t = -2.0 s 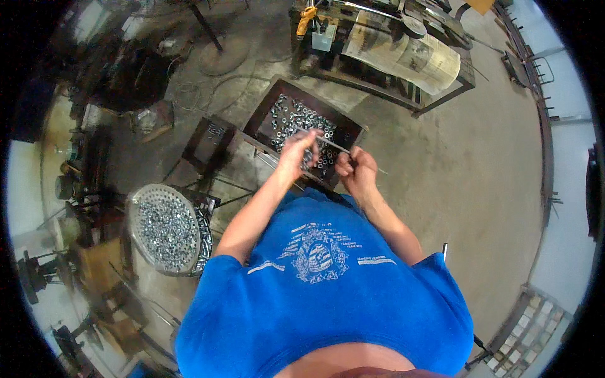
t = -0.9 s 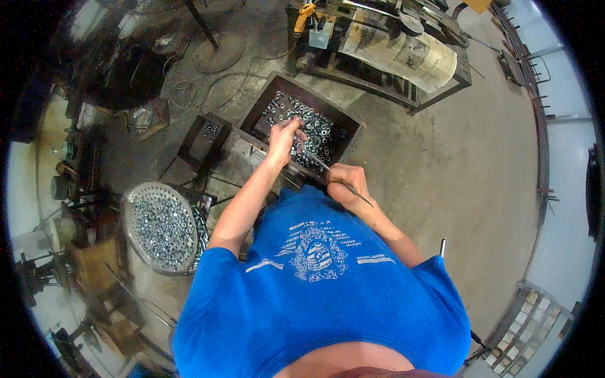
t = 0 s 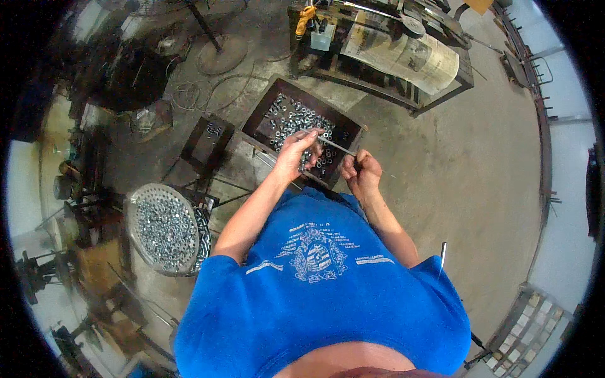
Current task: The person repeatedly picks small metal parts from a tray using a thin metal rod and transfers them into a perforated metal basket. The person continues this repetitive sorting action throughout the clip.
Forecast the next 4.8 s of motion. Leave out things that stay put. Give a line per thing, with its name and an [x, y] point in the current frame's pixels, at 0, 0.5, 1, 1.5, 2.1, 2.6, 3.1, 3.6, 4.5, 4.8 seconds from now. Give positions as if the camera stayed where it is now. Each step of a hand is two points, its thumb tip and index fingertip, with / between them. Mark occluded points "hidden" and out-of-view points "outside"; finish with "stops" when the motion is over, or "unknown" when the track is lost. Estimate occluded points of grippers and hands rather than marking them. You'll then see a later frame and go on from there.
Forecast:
thin metal rod: [344, 150] [357, 154] [342, 168] [343, 159] [345, 149] [358, 155] [346, 164] [347, 165] [342, 152] [358, 156]
handful of small metal nuts: [306, 156] [297, 142] [294, 136] [298, 144] [302, 154] [293, 141] [298, 145] [299, 147] [311, 160] [300, 140]
left hand: [314, 132]/[323, 134] [300, 116]/[310, 122] [293, 109]/[302, 114] [300, 117]/[310, 124] [310, 132]/[317, 134] [297, 118]/[305, 124] [301, 117]/[314, 127] [304, 120]/[310, 138] [323, 140]/[327, 141] [302, 115]/[311, 121]
right hand: [363, 157]/[363, 163] [372, 159]/[372, 166] [344, 178]/[349, 184] [356, 162]/[359, 168] [359, 158]/[358, 161] [375, 163]/[375, 170] [347, 173]/[353, 179] [349, 178]/[353, 182] [356, 155]/[356, 161] [374, 162]/[374, 169]

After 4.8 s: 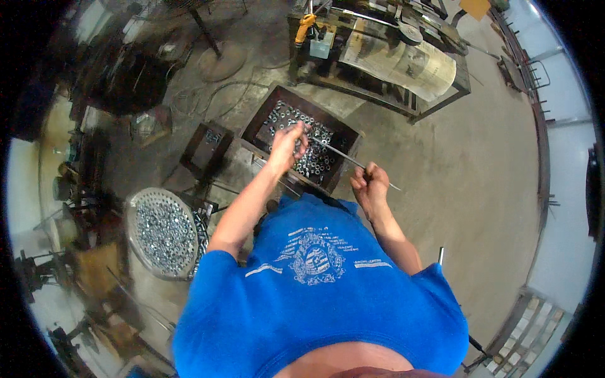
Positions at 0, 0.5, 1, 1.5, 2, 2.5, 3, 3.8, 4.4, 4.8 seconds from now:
thin metal rod: [355, 163] [349, 164] [349, 172] [345, 163] [354, 164] [346, 165] [344, 169] [347, 157] [557, 323] [552, 330]
handful of small metal nuts: [298, 146] [295, 154] [296, 155] [304, 160] [305, 151] [291, 145] [297, 149] [298, 142] [284, 133] [284, 134]
left hand: [300, 122]/[309, 128] [290, 121]/[316, 135] [296, 125]/[315, 138] [312, 133]/[322, 141] [309, 123]/[320, 135] [301, 127]/[304, 121] [310, 133]/[310, 123] [307, 121]/[307, 116] [282, 110]/[294, 113] [287, 117]/[294, 111]
right hand: [370, 169]/[371, 175] [356, 172]/[359, 182] [350, 181]/[354, 188] [360, 168]/[362, 175] [367, 169]/[368, 174] [355, 171]/[356, 179] [344, 177]/[347, 185] [364, 163]/[363, 170] [499, 356]/[511, 350] [491, 362]/[500, 365]

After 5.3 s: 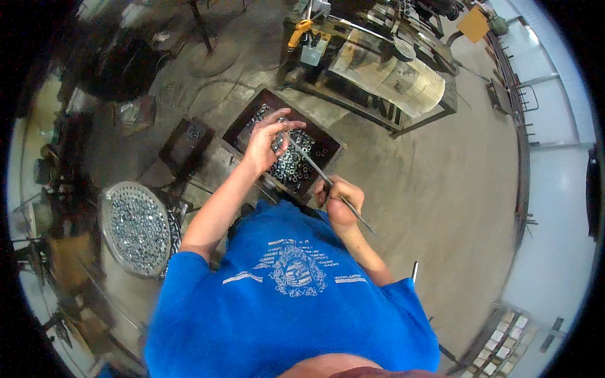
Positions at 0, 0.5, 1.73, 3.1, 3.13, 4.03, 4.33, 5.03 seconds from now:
thin metal rod: [330, 182] [319, 178] [329, 174] [326, 178] [325, 178] [310, 171] [337, 177] [335, 182]
handful of small metal nuts: [278, 143] [283, 150] [270, 141] [275, 176] [276, 176] [291, 184] [270, 153] [282, 179]
left hand: [286, 124]/[291, 113] [290, 132]/[293, 116] [272, 112]/[279, 125] [296, 154]/[302, 161] [297, 155]/[302, 162] [305, 166]/[310, 166] [279, 128]/[285, 132] [300, 152]/[303, 166]
right hand: [328, 196]/[336, 204] [315, 184]/[320, 192] [331, 179]/[325, 187] [340, 179]/[341, 182] [339, 179]/[341, 183] [325, 173]/[328, 181] [348, 182]/[348, 187] [334, 186]/[336, 194]

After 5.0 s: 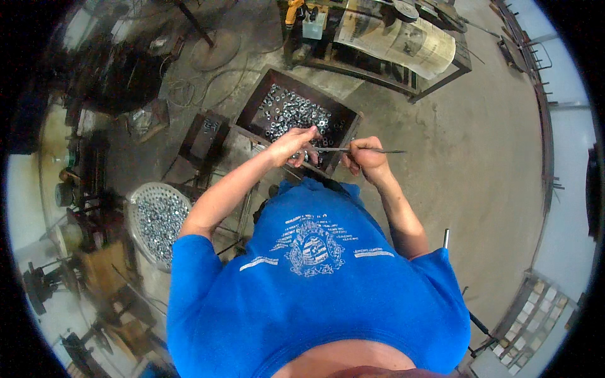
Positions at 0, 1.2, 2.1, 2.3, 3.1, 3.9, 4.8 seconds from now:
thin metal rod: [354, 150] [332, 140] [336, 155] [335, 143] [350, 140] [356, 152] [296, 150]
handful of small metal nuts: [300, 155] hidden [289, 130] [291, 131] hidden hidden hidden
left hand: [314, 126]/[320, 139] [324, 139]/[329, 139] [278, 99]/[290, 100] [281, 97]/[294, 97] [304, 115]/[316, 117] [298, 103]/[299, 108] [198, 220]/[177, 224]
right hand: [353, 155]/[356, 163] [347, 142]/[350, 150] [336, 161]/[342, 169] [347, 149]/[349, 155] [362, 146]/[361, 153] [373, 152]/[372, 163] [308, 144]/[310, 149]

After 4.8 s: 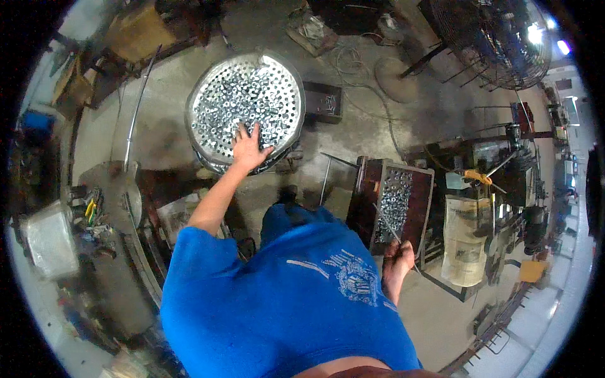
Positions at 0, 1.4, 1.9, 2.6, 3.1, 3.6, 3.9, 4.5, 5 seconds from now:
thin metal rod: [396, 238] [385, 234] [386, 234] [389, 237] [401, 223] [417, 241] [418, 234] [406, 264] [410, 265]
handful of small metal nuts: hidden hidden [259, 126] [241, 124] [311, 135] [388, 189] [398, 200] [398, 206] [398, 205]
left hand: [269, 148]/[254, 123] [265, 131]/[259, 114] [269, 129]/[259, 119] [240, 116]/[242, 111] [316, 112]/[324, 125] [404, 178]/[405, 183] [415, 188]/[416, 192] [415, 197]/[412, 202] [414, 202]/[413, 197]
right hand: [406, 246]/[402, 249] [400, 238]/[397, 242] [399, 239]/[396, 242] [401, 244]/[398, 247] [410, 231]/[408, 242] [410, 246]/[411, 257] [408, 254]/[409, 260] [398, 268]/[400, 271] [400, 271]/[402, 274]

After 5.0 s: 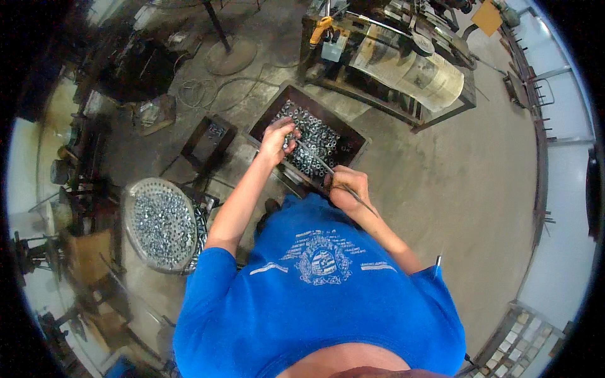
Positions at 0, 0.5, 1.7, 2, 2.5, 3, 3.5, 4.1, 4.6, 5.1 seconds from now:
thin metal rod: [336, 175] [329, 165] [335, 166] [342, 162] [340, 153] [343, 167] [342, 161] [354, 162] [342, 175] [345, 173]
handful of small metal nuts: [288, 142] [294, 146] [293, 147] [294, 150] [307, 154] [291, 143] [296, 148] [295, 144] [298, 148] [299, 153]
left hand: [292, 124]/[293, 119] [298, 127]/[300, 119] [297, 134]/[305, 123] [298, 127]/[306, 124] [312, 129]/[321, 136] [295, 122]/[302, 123] [300, 122]/[309, 123] [296, 117]/[304, 128] [298, 116]/[310, 125] [300, 120]/[314, 130]
right hand: [333, 191]/[339, 189] [331, 178]/[334, 181] [337, 173]/[341, 184] [349, 172]/[349, 175] [348, 158]/[349, 165] [343, 172]/[346, 180] [347, 170]/[349, 176] [358, 168]/[358, 173] [337, 184]/[342, 190] [344, 180]/[348, 187]

